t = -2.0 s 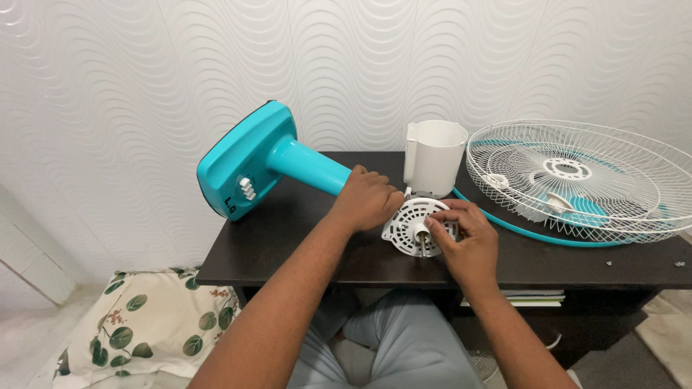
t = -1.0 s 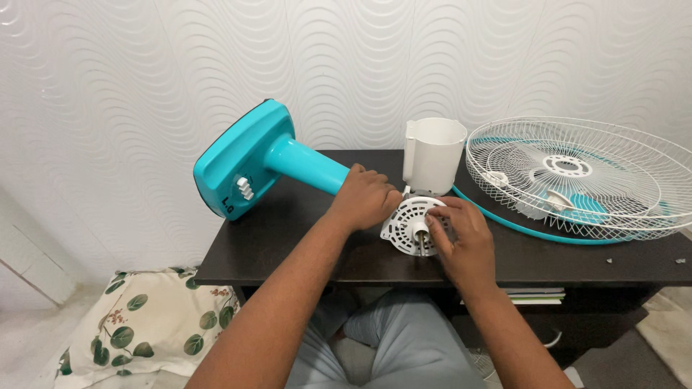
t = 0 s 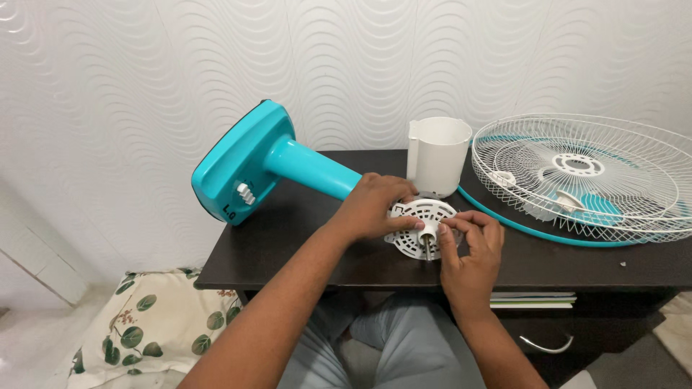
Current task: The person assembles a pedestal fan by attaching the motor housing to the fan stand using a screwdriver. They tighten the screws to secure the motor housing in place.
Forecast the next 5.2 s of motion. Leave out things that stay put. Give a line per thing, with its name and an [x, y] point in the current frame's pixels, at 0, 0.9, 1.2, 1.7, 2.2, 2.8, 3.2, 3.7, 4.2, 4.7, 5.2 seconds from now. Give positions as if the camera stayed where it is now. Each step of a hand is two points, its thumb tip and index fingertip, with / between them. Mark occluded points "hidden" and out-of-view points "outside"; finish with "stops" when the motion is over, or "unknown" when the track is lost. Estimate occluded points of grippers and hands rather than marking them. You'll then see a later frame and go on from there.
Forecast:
left hand: [421, 228]/[409, 204] [415, 218]/[415, 203] [414, 217]/[417, 200] [416, 217]/[410, 210] [416, 216]/[414, 206] [416, 217]/[417, 200] [419, 216]/[418, 194] [422, 214]/[409, 203] [428, 221]/[411, 206] [432, 215]/[412, 199] [432, 213]/[414, 199]
right hand: [440, 228]/[447, 224] [433, 227]/[437, 222] [427, 228]/[432, 222] [428, 228]/[434, 222] [429, 225]/[436, 221] [429, 225]/[438, 223] [432, 217]/[440, 219] [478, 224]/[475, 220] [475, 236]/[483, 229] [463, 240]/[470, 225] [463, 232]/[471, 221]

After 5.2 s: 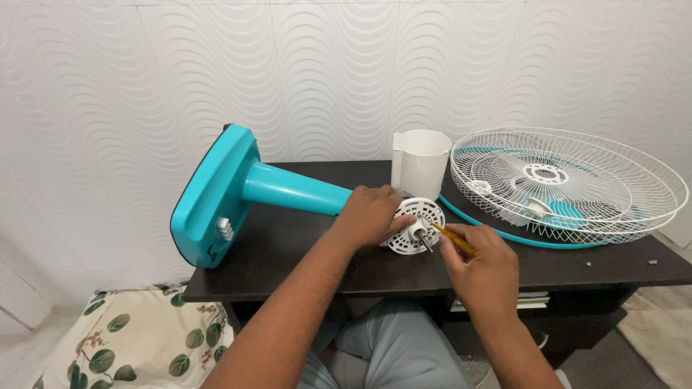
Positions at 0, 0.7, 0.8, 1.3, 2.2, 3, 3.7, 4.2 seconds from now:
yellow-handled screwdriver: [451, 237] [451, 233] [451, 233] [445, 234] [449, 228] [449, 230] [446, 233] [444, 221]
right hand: [442, 238]/[449, 227] [442, 234]/[448, 224] [442, 233]/[449, 224] [436, 233]/[455, 225] [450, 237]/[461, 227] [442, 243]/[461, 226] [441, 247]/[458, 227] [446, 214]/[466, 228]

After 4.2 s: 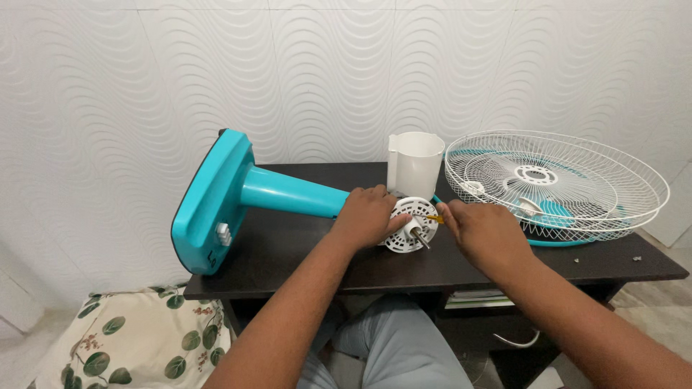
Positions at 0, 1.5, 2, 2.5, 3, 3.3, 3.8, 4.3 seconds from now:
left hand: [409, 220]/[390, 207] [409, 219]/[391, 207] [409, 219]/[390, 208] [411, 219]/[392, 207] [411, 219]/[392, 207] [410, 220]/[392, 209] [410, 222]/[389, 204] [409, 218]/[403, 198]
right hand: [439, 211]/[459, 226] [434, 229]/[444, 220] [433, 230]/[445, 218] [433, 230]/[448, 221] [428, 226]/[446, 215] [431, 225]/[441, 219] [435, 232]/[441, 224] [430, 220]/[426, 232]

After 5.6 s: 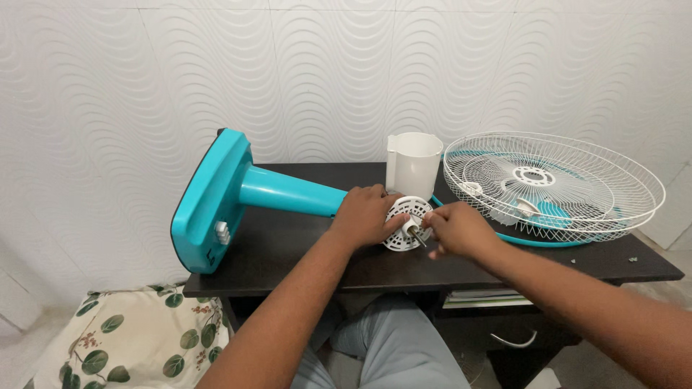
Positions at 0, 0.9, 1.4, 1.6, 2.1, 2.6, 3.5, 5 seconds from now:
teal fan stand with motor: [290, 192] [290, 193] [290, 195] [290, 198] [291, 198] [287, 197] [282, 198] [277, 203]
yellow-handled screwdriver: [426, 223] [426, 220] [426, 222] [426, 223] [427, 226] [430, 222] [451, 237] [450, 239]
left hand: [407, 218]/[399, 198] [407, 218]/[401, 198] [410, 217]/[400, 200] [410, 219]/[400, 200] [410, 219]/[402, 198] [407, 218]/[392, 200] [357, 193]/[328, 187] [331, 235]/[339, 206]
right hand: [429, 220]/[426, 231] [428, 220]/[434, 228] [435, 233]/[439, 228] [437, 233]/[438, 228] [427, 218]/[425, 231] [440, 223]/[435, 238] [446, 237]/[451, 232] [447, 239]/[451, 236]

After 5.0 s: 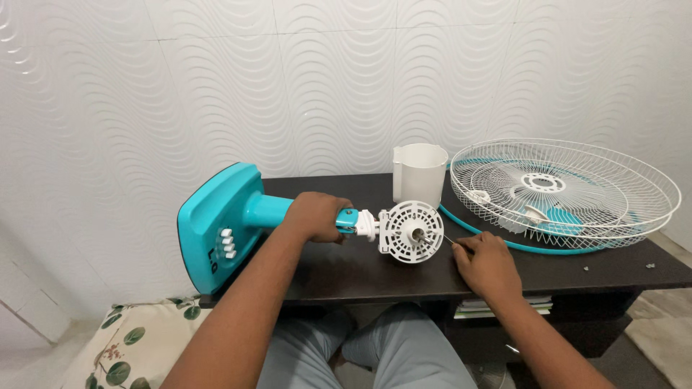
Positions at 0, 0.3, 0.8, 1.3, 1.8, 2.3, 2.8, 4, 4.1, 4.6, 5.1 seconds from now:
teal fan stand with motor: [288, 214] [287, 215] [304, 192] [322, 198] [317, 201] [320, 200] [316, 200] [319, 195] stops
yellow-handled screwdriver: [456, 245] [461, 245] [461, 243] [460, 242] [466, 246] [514, 274] stops
left hand: [340, 243]/[347, 215] [342, 252]/[349, 216] [359, 205]/[366, 176] [318, 159]/[337, 148] [314, 161]/[329, 152] [286, 85]/[298, 86] [314, 84]/[256, 58] [290, 112]/[287, 110] [289, 114]/[290, 113] [291, 113]/[304, 123] [295, 113]/[303, 121]
right hand: [455, 246]/[459, 243] [455, 247]/[460, 243] [455, 244]/[459, 241] [457, 245]/[461, 244] [441, 243]/[454, 222] [305, 244]/[325, 204] [300, 236]/[324, 208] stops

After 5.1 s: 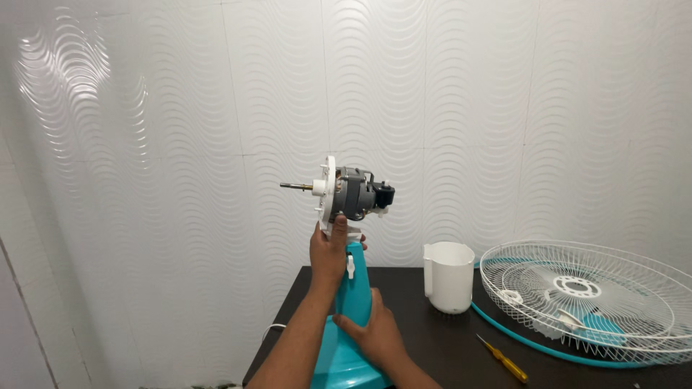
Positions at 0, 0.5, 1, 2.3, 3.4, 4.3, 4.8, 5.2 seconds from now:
teal fan stand with motor: [355, 281] [355, 283] [355, 286] [355, 283] [358, 279] [353, 280] [356, 288] [375, 301]
white plastic motor cover: [450, 278] [450, 278] [446, 281] [421, 205] [377, 198] [372, 195] [368, 196] [389, 190]
left hand: [342, 216]/[347, 221] [344, 219]/[347, 224] [343, 220]/[347, 226] [345, 222]/[340, 223] [337, 207]/[336, 204] [349, 205]/[336, 199] [358, 214]/[320, 205] [382, 229]/[334, 214]
right hand: [335, 317]/[357, 298] [337, 318]/[358, 299] [445, 270]/[476, 241] [419, 229]/[396, 169] [375, 217]/[346, 158] [363, 221]/[344, 153] [361, 206]/[386, 173] [354, 211]/[371, 162]

